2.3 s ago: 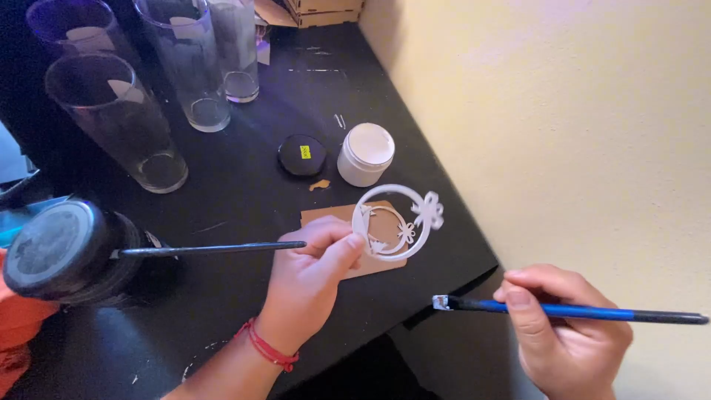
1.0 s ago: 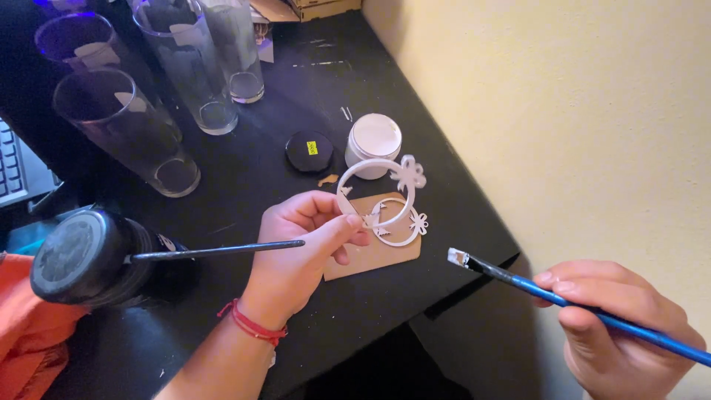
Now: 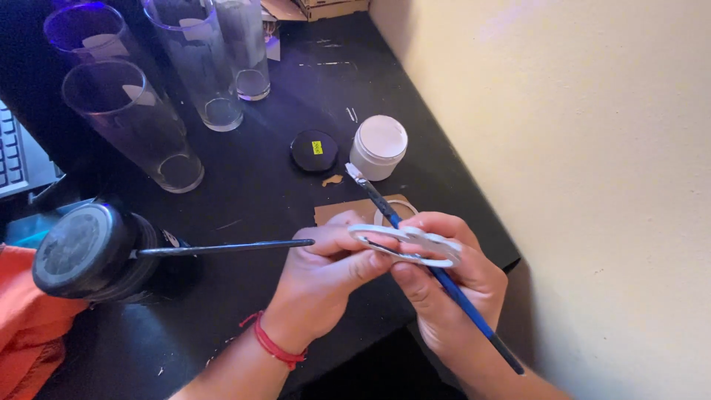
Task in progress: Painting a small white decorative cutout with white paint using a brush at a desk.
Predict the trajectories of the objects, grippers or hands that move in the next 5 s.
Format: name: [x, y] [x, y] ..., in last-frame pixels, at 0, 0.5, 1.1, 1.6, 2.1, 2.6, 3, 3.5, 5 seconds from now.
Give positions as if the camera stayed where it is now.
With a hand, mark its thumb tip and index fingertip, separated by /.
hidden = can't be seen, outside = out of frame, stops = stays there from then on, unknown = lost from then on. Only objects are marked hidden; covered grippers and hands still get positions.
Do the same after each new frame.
white ring cutout with bow: [404, 244] [365, 185] [339, 165] [345, 165] [377, 184] [382, 185] [384, 185] [385, 186] [395, 191]
blue-handled flat paintbrush: [438, 271] [521, 216] [438, 104] [444, 108] [535, 285] [493, 295] [497, 295] [515, 291] [508, 304]
left hand: [390, 257]/[395, 244] [354, 214]/[352, 218] [331, 199]/[328, 192] [334, 201]/[335, 198] [356, 213]/[358, 210] [358, 216]/[358, 206] [360, 215]/[362, 207] [359, 215]/[363, 210] [366, 222]/[360, 218]
right hand: [401, 267]/[402, 247] [476, 197]/[493, 194] [413, 117]/[411, 111] [417, 118]/[416, 118] [521, 300]/[556, 284] [461, 287]/[481, 282] [462, 288]/[482, 276] [492, 292]/[515, 286] [467, 295]/[482, 289]

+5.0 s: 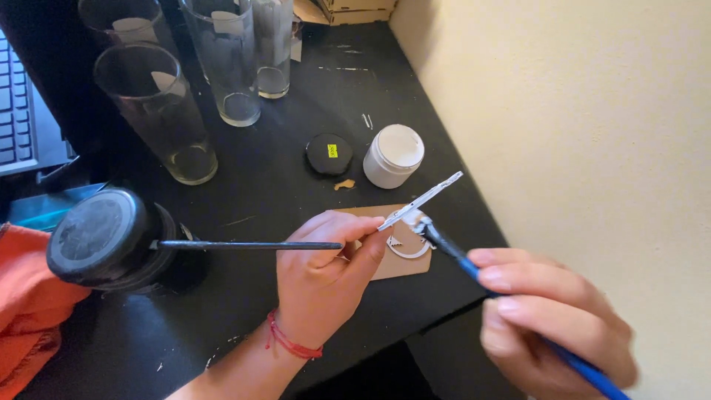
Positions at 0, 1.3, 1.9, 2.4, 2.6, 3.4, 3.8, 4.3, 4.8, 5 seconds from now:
white ring cutout with bow: [419, 202] [410, 197] [395, 185] [398, 187] [396, 184] [400, 190] [407, 196] [426, 209] [409, 199] [410, 201]
blue-handled flat paintbrush: [531, 323] [580, 304] [558, 311] [563, 292] [548, 310] [527, 323] [532, 319] [528, 315] [533, 316] [540, 315]
left hand: [388, 231]/[382, 226] [385, 226]/[384, 228] [375, 221]/[374, 221] [377, 223]/[376, 226] [375, 221]/[372, 223] [378, 223]/[380, 226] [383, 227]/[383, 229] [395, 236]/[388, 237] [383, 229]/[379, 231] [386, 231]/[381, 234]
right hand: [489, 311]/[505, 307] [548, 288]/[576, 285] [516, 284]/[541, 284] [534, 268]/[558, 269] [507, 284]/[527, 286] [499, 307]/[520, 308] [499, 303]/[523, 299] [492, 294]/[514, 295] [487, 290]/[508, 290] [508, 294]/[533, 299]

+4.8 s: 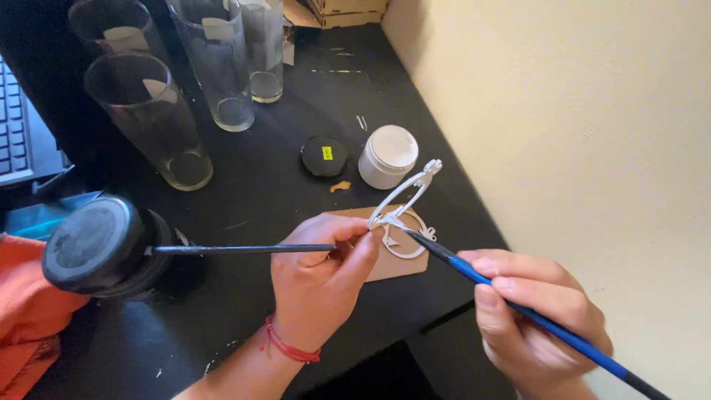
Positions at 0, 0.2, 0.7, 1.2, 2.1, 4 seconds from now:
white ring cutout with bow: [401, 199] [402, 201] [387, 185] [399, 194] [417, 209] [405, 202]
blue-handled flat paintbrush: [527, 312] [533, 311] [568, 293] [557, 273] [517, 326] [548, 339]
right hand: [481, 288]/[501, 287] [501, 291]/[526, 295] [526, 269]/[551, 272] [508, 248]/[521, 251] [479, 308]/[495, 302] [539, 342]/[559, 329]

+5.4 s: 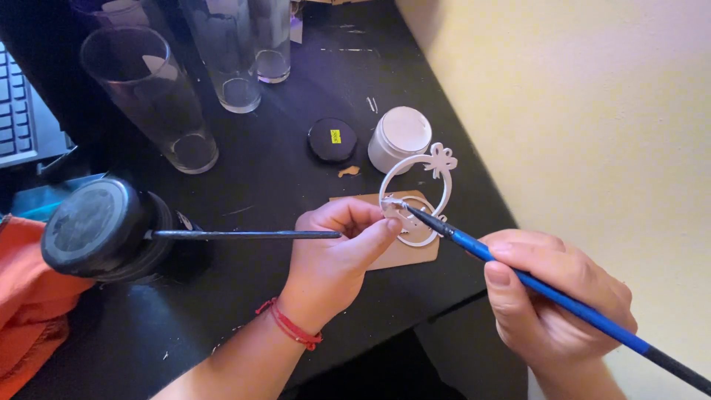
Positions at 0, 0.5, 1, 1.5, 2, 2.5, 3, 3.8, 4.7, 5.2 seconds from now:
white ring cutout with bow: [416, 191] [418, 193] [420, 195] [421, 196] [423, 198] [418, 197] [422, 198] [380, 164] [389, 175] [410, 188]
blue-handled flat paintbrush: [550, 293] [564, 276] [571, 261] [572, 278] [570, 280] [554, 294] [582, 278] [526, 119] [617, 191] [545, 268]
left hand: [397, 221]/[392, 225] [398, 222]/[391, 228] [397, 224]/[392, 230] [400, 225]/[397, 233] [402, 227]/[397, 240] [400, 226]/[393, 239] [402, 228]/[397, 239] [365, 199]/[360, 211] [378, 207]/[375, 218] [393, 220]/[389, 234]
right hand: [492, 259]/[501, 247] [527, 249]/[530, 240] [547, 244]/[545, 241] [556, 263]/[558, 256] [530, 254]/[540, 248] [510, 270]/[524, 257] [546, 246]/[550, 242] [488, 112]/[489, 113] [616, 187]/[620, 181] [510, 261]/[548, 246]

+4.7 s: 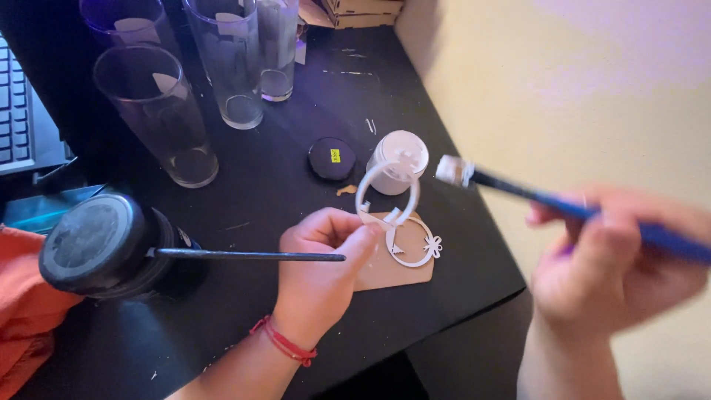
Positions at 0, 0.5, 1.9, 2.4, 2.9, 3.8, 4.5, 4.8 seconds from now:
white ring cutout with bow: [388, 194] [408, 208] stops
blue-handled flat paintbrush: [605, 221] [539, 293] [540, 314] [594, 287] [551, 304] [503, 348] [507, 345] [571, 351]
left hand: [375, 225]/[372, 236] [391, 239]/[386, 252] [391, 240]/[388, 252] [392, 240]/[388, 253] [391, 240]/[387, 253] [388, 243]/[384, 255] [391, 243]/[385, 257] [391, 240]/[388, 251]
right hand: [605, 218]/[608, 212] [507, 285]/[542, 271] [514, 296]/[545, 287] [575, 263]/[602, 270] [501, 278]/[533, 270] [469, 331]/[494, 321] [474, 333]/[495, 321] [545, 349]/[574, 344]

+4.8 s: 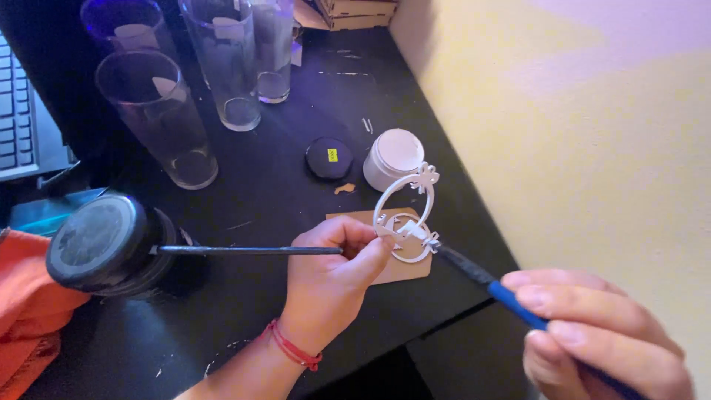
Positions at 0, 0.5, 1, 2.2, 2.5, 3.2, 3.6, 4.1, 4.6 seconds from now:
white ring cutout with bow: [404, 206] [405, 204] [401, 208] [390, 247] [396, 237] [409, 248] [362, 258] [359, 252] [355, 251]
blue-handled flat paintbrush: [561, 338] [532, 339] [558, 345] [567, 357] [578, 352] [562, 343] [549, 343] [505, 320] [495, 312]
left hand: [387, 238]/[385, 249] [386, 235]/[389, 236] [382, 231]/[379, 244] [367, 253]/[366, 275] [374, 247]/[371, 267] [382, 252]/[383, 267] [333, 257]/[328, 278] [332, 256]/[320, 271] [321, 261]/[319, 256]
right hand: [537, 337]/[563, 331] [507, 336]/[526, 328] [547, 345]/[571, 349] [588, 397]/[576, 357] [593, 342]/[595, 353] [556, 343]/[559, 338] [568, 353]/[562, 348] [517, 329]/[511, 316] [475, 308]/[471, 298]

